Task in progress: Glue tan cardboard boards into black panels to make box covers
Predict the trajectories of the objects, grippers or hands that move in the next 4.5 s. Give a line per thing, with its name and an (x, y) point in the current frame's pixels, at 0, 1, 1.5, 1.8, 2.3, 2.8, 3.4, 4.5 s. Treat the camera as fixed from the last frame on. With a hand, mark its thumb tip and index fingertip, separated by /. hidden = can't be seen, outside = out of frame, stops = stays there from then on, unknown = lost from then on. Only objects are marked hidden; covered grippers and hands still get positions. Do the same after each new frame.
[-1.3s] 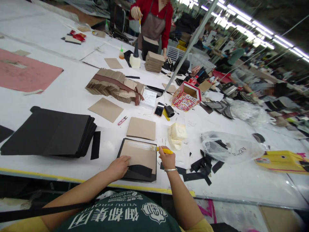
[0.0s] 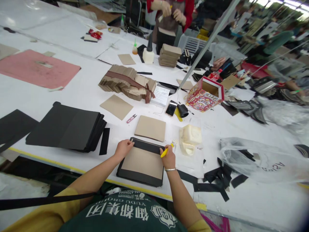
yellow glue brush: (167, 151) (170, 149) (169, 152) (169, 154) (169, 158) (172, 165) (171, 166) (204, 172)
black panel: (64, 126) (64, 126) (64, 126) (64, 126) (64, 126) (69, 128) (46, 125) (143, 163)
left hand: (134, 143)/(131, 147) (132, 141)/(130, 142) (129, 156)/(132, 143) unknown

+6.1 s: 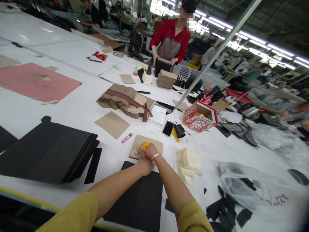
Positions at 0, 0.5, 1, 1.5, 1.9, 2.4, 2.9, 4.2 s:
yellow glue brush: (143, 147) (166, 144) (171, 171) (184, 176) (175, 183) (170, 204) (166, 200) (163, 194)
tan cardboard board: (147, 148) (147, 148) (147, 148) (147, 140) (142, 159) (137, 197) (137, 193) (137, 191)
left hand: (155, 165)/(153, 159) (151, 160)/(153, 156) (150, 164)/(152, 157) (144, 144)/(143, 143) (133, 177)/(127, 165) (113, 202)/(111, 204) (114, 194)/(114, 194) (113, 191)/(112, 194)
right hand: (141, 146)/(141, 147) (164, 141)/(163, 143) (171, 168)/(169, 170) (181, 172)/(179, 168) (167, 178)/(170, 175) (164, 202)/(165, 198) (162, 197)/(162, 195) (158, 193)/(160, 191)

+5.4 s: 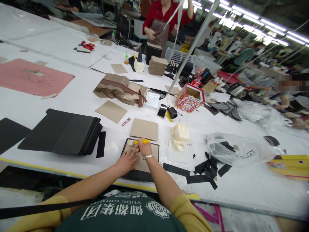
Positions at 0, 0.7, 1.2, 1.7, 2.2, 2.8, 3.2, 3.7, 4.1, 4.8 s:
yellow glue brush: (141, 142) (176, 169) (175, 169) (168, 168) (168, 167) (186, 170) (162, 163) (163, 151) (161, 146) (160, 147)
black strip: (176, 170) (176, 170) (174, 172) (172, 171) (172, 171) (171, 167) (152, 162) (143, 148) (143, 145) (142, 145)
left hand: (134, 168)/(139, 157) (134, 166)/(139, 158) (134, 166)/(139, 157) (133, 166)/(138, 157) (133, 166)/(139, 157) (154, 167)/(155, 156) (149, 162)/(147, 165) (131, 144)/(128, 148) stops
right hand: (140, 138)/(138, 141) (173, 168)/(172, 166) (171, 167)/(171, 165) (165, 171)/(165, 167) (167, 172)/(167, 166) (177, 167)/(181, 163) (154, 166)/(156, 160) (157, 152)/(160, 149) (156, 147)/(159, 145) (156, 147)/(159, 144)

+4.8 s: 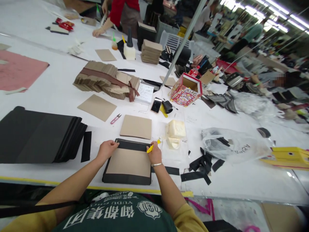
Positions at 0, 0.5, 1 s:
yellow glue brush: (153, 147) (159, 150) (146, 156)
left hand: (119, 143)/(116, 148) (121, 149)/(121, 142) (99, 155)/(100, 145)
right hand: (148, 147)/(151, 144) (152, 149)/(153, 146) (141, 157)/(139, 153)

